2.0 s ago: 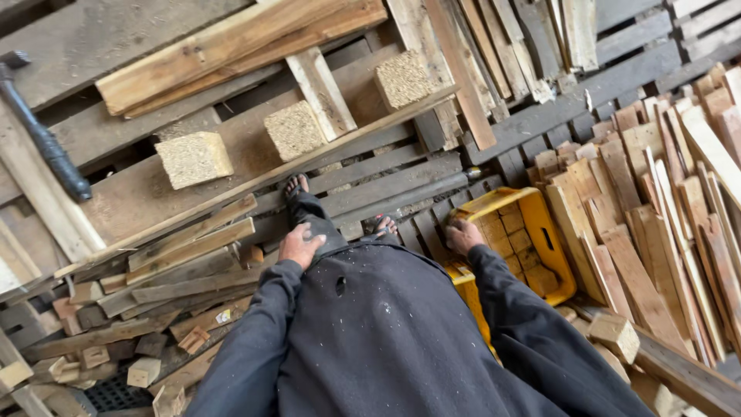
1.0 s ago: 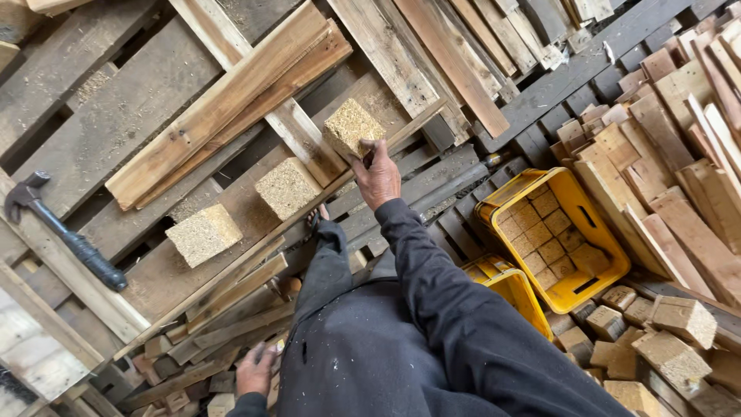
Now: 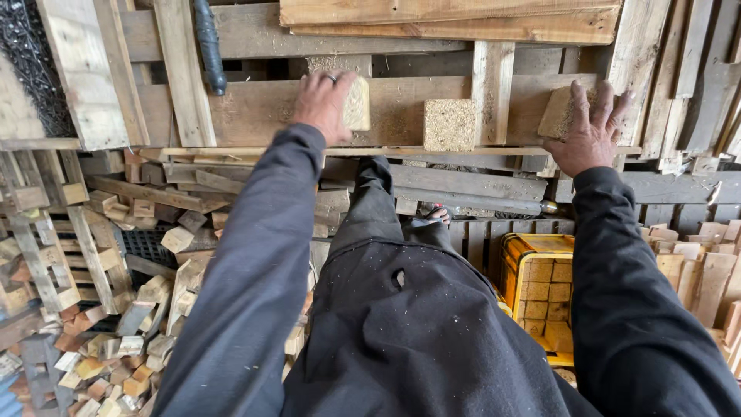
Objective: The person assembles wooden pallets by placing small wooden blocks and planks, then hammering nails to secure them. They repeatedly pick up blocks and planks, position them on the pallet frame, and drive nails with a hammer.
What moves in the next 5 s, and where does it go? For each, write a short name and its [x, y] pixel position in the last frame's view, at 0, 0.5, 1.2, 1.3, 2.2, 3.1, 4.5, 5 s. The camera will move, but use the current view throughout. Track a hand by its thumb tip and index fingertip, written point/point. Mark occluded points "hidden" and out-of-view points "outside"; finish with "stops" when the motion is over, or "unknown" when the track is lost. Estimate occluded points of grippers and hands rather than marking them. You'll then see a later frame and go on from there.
pale pressed-wood block: [347, 104] [351, 108] [321, 100] [321, 100] [321, 105] [327, 122] stops
orange-brown plank with pale edge: [449, 9] [449, 9] [449, 9] [449, 9] [449, 9] [439, 6] [419, 131] [426, 142]
left hand: [347, 131]/[347, 67] [344, 144]/[348, 78] [328, 141]/[319, 142] [343, 138]/[331, 134] [309, 90]/[316, 84] [383, 70]/[383, 16] [401, 124]/[408, 82] [376, 169]/[384, 115]
right hand: [533, 144]/[572, 71] [541, 148]/[564, 81] [518, 133]/[517, 77] [444, 142]/[441, 110] [351, 158]/[357, 144] [423, 143]/[463, 117] [587, 135]/[608, 123] [514, 158]/[580, 151]

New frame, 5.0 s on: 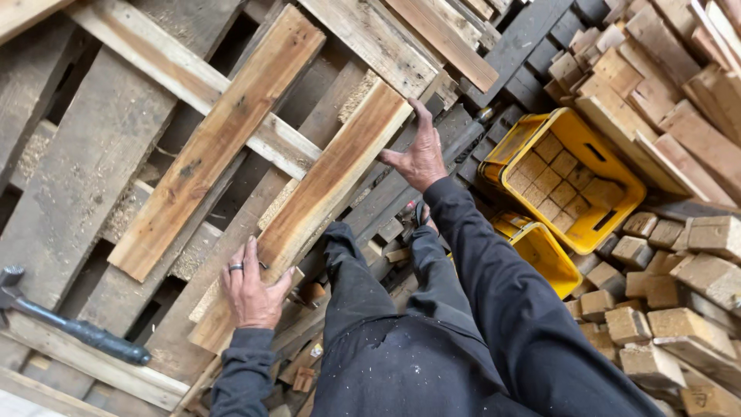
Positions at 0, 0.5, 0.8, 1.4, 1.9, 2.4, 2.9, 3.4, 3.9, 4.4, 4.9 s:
orange-brown plank with pale edge: [303, 214] [304, 208] [306, 202] [302, 202] [299, 205] outside stops
left hand: [292, 271]/[249, 236] [389, 149]/[371, 114] [385, 145]/[372, 115] [389, 147]/[375, 114] [389, 143]/[380, 112] [401, 138]/[380, 97] [378, 320]/[374, 305] [162, 408]/[161, 394] outside outside outside
right hand: [374, 153]/[411, 96] [371, 155]/[411, 102] [373, 153]/[413, 103] [373, 157]/[414, 105] [375, 150]/[414, 102] [412, 162]/[429, 127] [392, 317]/[385, 309] [272, 312]/[266, 303] outside outside outside

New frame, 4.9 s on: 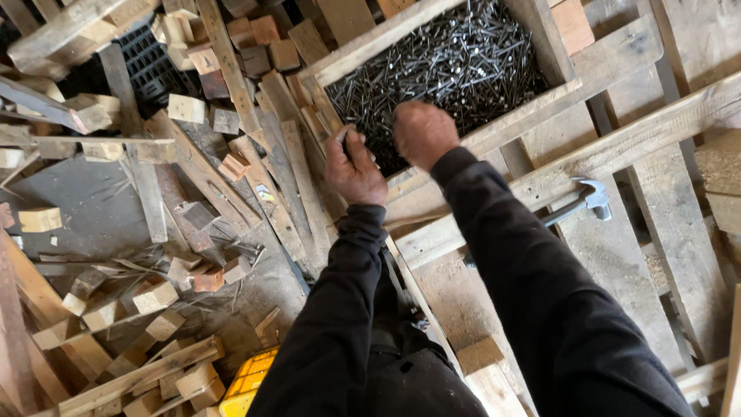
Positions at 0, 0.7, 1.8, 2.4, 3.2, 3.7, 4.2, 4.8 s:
claw hammer with dark grip: [558, 214] [558, 214] [558, 214] [558, 214] [558, 214] [519, 239] [570, 303] outside
handful of steel nails: hidden [383, 127] [375, 134] [374, 134] [448, 205] [482, 258] [420, 308] outside
left hand: [353, 133]/[353, 127] [354, 76]/[370, 93] [357, 97]/[370, 106] [358, 93]/[370, 100] [451, 180]/[458, 177] [487, 236]/[489, 239] [440, 284]/[435, 291] outside
right hand: [396, 123]/[400, 122] [425, 114]/[425, 104] [411, 145]/[417, 129] [406, 131]/[409, 129] [508, 189]/[503, 186] [493, 248]/[508, 258] [544, 329]/[547, 313] outside

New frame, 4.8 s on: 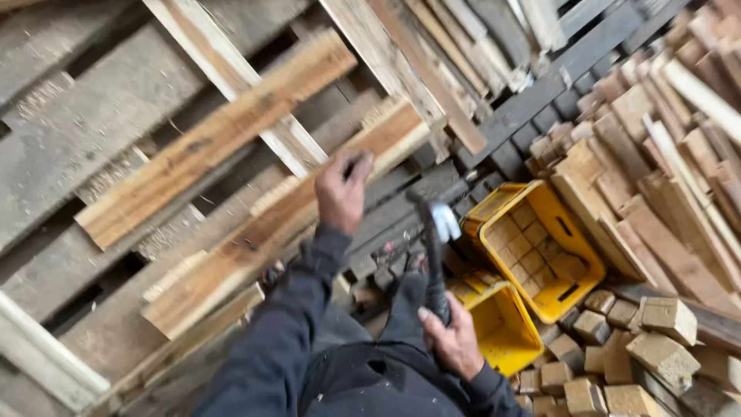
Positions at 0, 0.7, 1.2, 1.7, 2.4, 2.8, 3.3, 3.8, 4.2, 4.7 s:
claw hammer with dark grip: [435, 269] [442, 212] [471, 190] [605, 187] outside [640, 178] [449, 193] [434, 207] [433, 206] [428, 213]
handful of steel nails: [351, 168] [381, 136] [395, 139] [374, 120] [366, 120] [369, 118] [356, 110] [367, 149] [364, 131] [357, 142]
left hand: [366, 159]/[365, 157] [406, 142]/[405, 137] [407, 139]/[409, 132] [380, 117]/[384, 112] [374, 113]/[374, 108] [382, 112]/[380, 115] [369, 99]/[367, 103] [364, 127]/[364, 132] [373, 121]/[371, 127] [366, 121]/[361, 128]
right hand: [419, 311]/[424, 300] [431, 251]/[429, 252] [457, 237]/[449, 245] [560, 230]/[531, 213] outside/[706, 247] [544, 242]/[528, 213] [442, 233]/[441, 242] [428, 242]/[427, 255] [430, 239]/[429, 256] [421, 245]/[424, 259]

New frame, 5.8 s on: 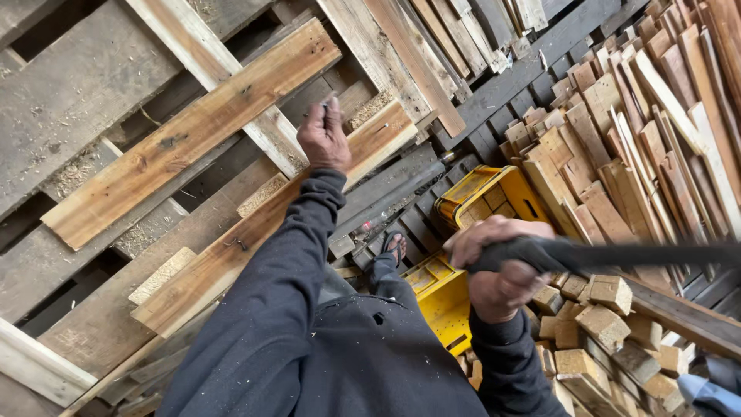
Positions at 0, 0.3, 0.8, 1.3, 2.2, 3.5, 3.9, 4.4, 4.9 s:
orange-brown plank with pale edge: [273, 218] [273, 218] [273, 218] [273, 218] [273, 218] [273, 218] [273, 218] [273, 218] [295, 215]
claw hammer with dark grip: [614, 255] [437, 177] [461, 174] [428, 184] [402, 186] [367, 271] [377, 224] [378, 262] [397, 263]
handful of steel nails: [326, 109] [328, 94] [325, 99] [324, 93] hidden hidden hidden hidden hidden
left hand: [331, 99]/[336, 94] [333, 91]/[331, 84] [331, 90]/[329, 91] [328, 92]/[325, 84] [307, 73]/[320, 79] [238, 194]/[230, 198] [252, 195]/[225, 218] [278, 246]/[234, 201] [280, 239]/[248, 196]
right hand: [503, 293]/[478, 244] [432, 220]/[429, 236] [445, 226]/[437, 221] [428, 212]/[426, 221] [404, 222]/[407, 238] [390, 305]/[401, 298] [376, 269]/[377, 271] [374, 305]/[376, 308] [394, 305]/[393, 309]

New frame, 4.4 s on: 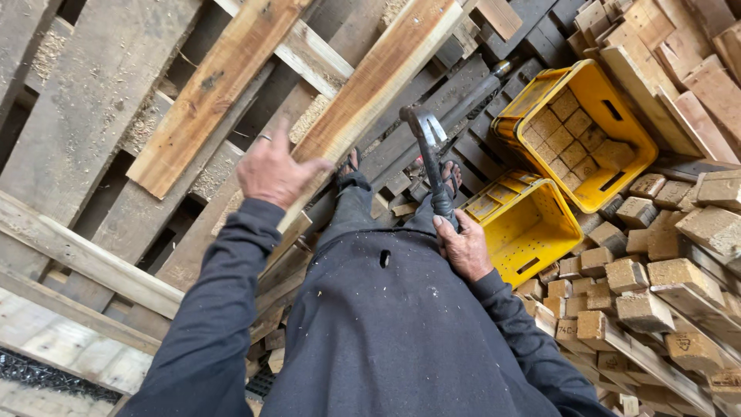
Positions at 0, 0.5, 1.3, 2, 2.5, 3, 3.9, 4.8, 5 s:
orange-brown plank with pale edge: [332, 130] [339, 129] [332, 114] stops
claw hammer with dark grip: [434, 176] [455, 174] [414, 150] [404, 126] [409, 135] [415, 138] [694, 53] [421, 101] outside
handful of steel nails: hidden hidden hidden [318, 157] [278, 138] [322, 102] [295, 97] [262, 97] [257, 90]
left hand: [330, 171]/[281, 133] [332, 166]/[293, 124] [331, 142]/[299, 118] [297, 145]/[305, 140] [252, 108]/[260, 111] [337, 91]/[331, 88] [289, 87]/[296, 85] [251, 87]/[243, 78] [246, 85]/[241, 73]
right hand: [436, 219]/[438, 224] [457, 218]/[457, 223] [428, 195]/[435, 202] [431, 169]/[436, 170] [425, 171]/[432, 176] [430, 178]/[436, 188] [646, 124]/[568, 136] [447, 127]/[454, 138] [553, 97]/[514, 83]

